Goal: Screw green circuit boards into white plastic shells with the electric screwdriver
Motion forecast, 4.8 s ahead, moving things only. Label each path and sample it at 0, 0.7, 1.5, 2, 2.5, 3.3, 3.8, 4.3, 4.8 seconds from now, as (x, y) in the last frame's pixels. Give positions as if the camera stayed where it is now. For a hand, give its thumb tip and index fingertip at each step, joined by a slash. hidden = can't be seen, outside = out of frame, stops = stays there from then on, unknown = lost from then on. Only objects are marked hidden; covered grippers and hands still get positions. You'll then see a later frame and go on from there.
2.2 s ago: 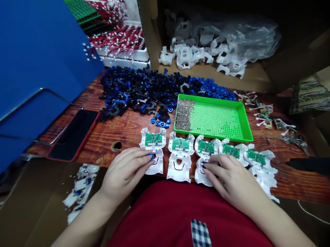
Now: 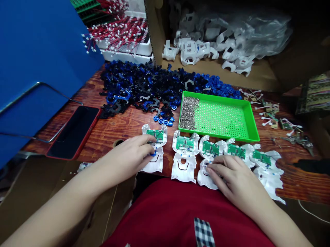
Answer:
blue plastic button: hidden hidden hidden (216, 72) (177, 150) (175, 168) (184, 162) stops
left hand: (152, 155)/(153, 155) (153, 170)/(155, 155) (156, 170)/(157, 154) (155, 170)/(153, 142) (172, 158)/(180, 144) (174, 159)/(177, 184) (178, 188)/(180, 151) (183, 185)/(184, 153) (175, 191)/(175, 145)
right hand: (211, 172)/(208, 168) (211, 174)/(208, 172) (211, 84)/(214, 82) (212, 74)/(212, 71) (180, 164)/(175, 155) (185, 177)/(176, 173) (187, 165)/(185, 162) (188, 167)/(185, 165) (216, 124)/(214, 122)

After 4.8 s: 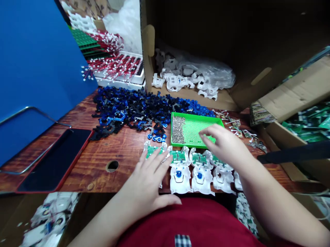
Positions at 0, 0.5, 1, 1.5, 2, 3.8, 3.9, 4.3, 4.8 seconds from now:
blue plastic button: hidden hidden hidden (217, 151) (219, 173) stops
blue plastic button: hidden hidden hidden hidden hidden hidden hidden (189, 147) (209, 174)
left hand: (177, 202)/(172, 158) (132, 182)/(133, 154) (135, 176)/(135, 154) (197, 194)/(197, 168) (229, 188)/(225, 162) (181, 189)/(182, 160) (168, 185)/(169, 160) (190, 169)/(185, 149) (208, 181)/(210, 169)
right hand: (202, 137)/(200, 136) (196, 111)/(197, 110) (196, 109)/(198, 107) (220, 158)/(224, 155) (221, 174)/(223, 172) (203, 109)/(204, 106) (203, 108)/(204, 105) (198, 149)/(193, 142) (217, 190)/(223, 187)

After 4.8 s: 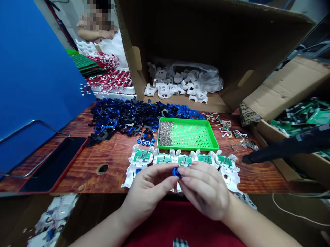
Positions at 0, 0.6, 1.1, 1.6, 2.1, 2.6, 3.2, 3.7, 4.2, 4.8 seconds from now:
blue plastic button: (176, 172) (179, 178) (233, 174) (229, 173) stops
left hand: (175, 179)/(176, 167) (176, 184)/(183, 176) (220, 190)/(222, 164) (237, 189)/(231, 168) (236, 188)/(231, 169) (236, 186)/(233, 168) (234, 188)/(233, 169) (234, 189)/(232, 169) (237, 189)/(230, 171) (238, 188)/(230, 171)
right hand: (186, 188)/(183, 183) (186, 181)/(183, 178) (238, 178)/(234, 176) (233, 175)/(231, 174) (234, 177)/(229, 174) (236, 180)/(230, 176) (233, 176)/(227, 171) (234, 177)/(228, 171) (232, 175)/(232, 173) (241, 177)/(236, 175)

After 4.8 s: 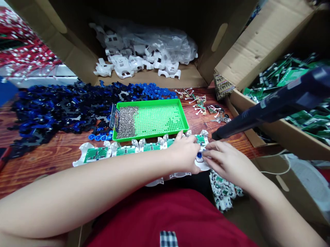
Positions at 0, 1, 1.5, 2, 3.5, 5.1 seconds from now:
small green circuit board with wire: hidden (204, 111) (206, 129) (212, 172) (117, 191) hidden
left hand: (204, 171)/(199, 153) (137, 172)/(146, 153) (118, 180)/(123, 161) (149, 218)/(176, 220) (102, 198)/(103, 186) (13, 157)/(7, 150)
right hand: (207, 159)/(204, 156) (201, 111)/(202, 110) unknown

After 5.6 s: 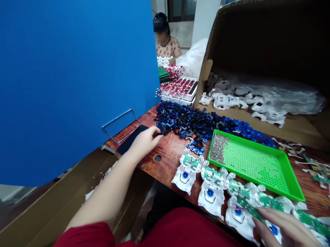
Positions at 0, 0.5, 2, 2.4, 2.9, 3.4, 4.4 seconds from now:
small green circuit board with wire: hidden (257, 194) (237, 203) (234, 200) (233, 200) (228, 193) (192, 160)
dark plastic bracket: (163, 130) (237, 214) (236, 210) (233, 207) (232, 206) (228, 201) (191, 164)
left hand: (164, 138)/(162, 134) (226, 224)/(238, 221) (232, 208)/(230, 202) (232, 204)/(229, 199) (231, 204)/(231, 199) (227, 194)/(221, 191) (190, 194)/(183, 166)

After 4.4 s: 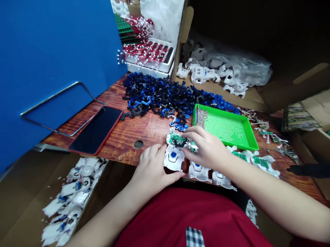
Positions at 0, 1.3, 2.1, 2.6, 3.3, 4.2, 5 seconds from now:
small green circuit board with wire: (179, 140) (164, 158) (175, 164) (179, 164) (180, 164) (183, 165) (184, 162)
dark plastic bracket: (179, 144) (166, 163) (175, 168) (180, 167) (180, 167) (182, 168) (184, 166)
white plastic shell with green circuit board: (175, 150) (168, 151) (177, 154) (178, 153) (178, 154) (177, 155) (182, 153)
left hand: (181, 173)/(169, 148) (168, 158)/(165, 148) (177, 165)/(174, 153) (179, 165)/(177, 152) (188, 166)/(184, 153) (191, 168)/(183, 154) (186, 165)/(183, 150)
right hand: (185, 149)/(183, 137) (177, 173)/(168, 161) (187, 168)/(184, 166) (191, 171)/(190, 169) (193, 171)/(194, 171) (195, 171)/(197, 171) (193, 166)/(194, 164)

